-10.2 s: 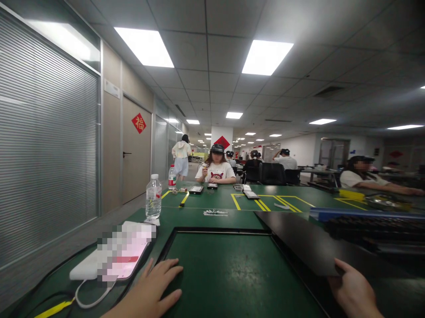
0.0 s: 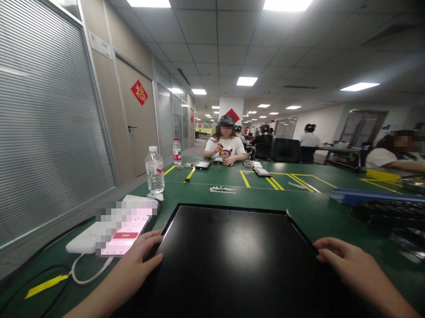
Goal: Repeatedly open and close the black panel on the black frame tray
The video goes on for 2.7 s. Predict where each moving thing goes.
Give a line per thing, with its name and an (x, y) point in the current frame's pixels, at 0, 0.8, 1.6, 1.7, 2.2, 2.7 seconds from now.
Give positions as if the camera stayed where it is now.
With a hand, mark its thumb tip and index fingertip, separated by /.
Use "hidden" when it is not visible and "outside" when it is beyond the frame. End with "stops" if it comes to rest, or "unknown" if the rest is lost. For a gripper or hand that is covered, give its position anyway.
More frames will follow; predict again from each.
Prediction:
left hand: (162, 252)/(166, 240) (162, 253)/(166, 242) outside/(168, 277) outside/(169, 273) outside/(171, 277) outside/(172, 282)

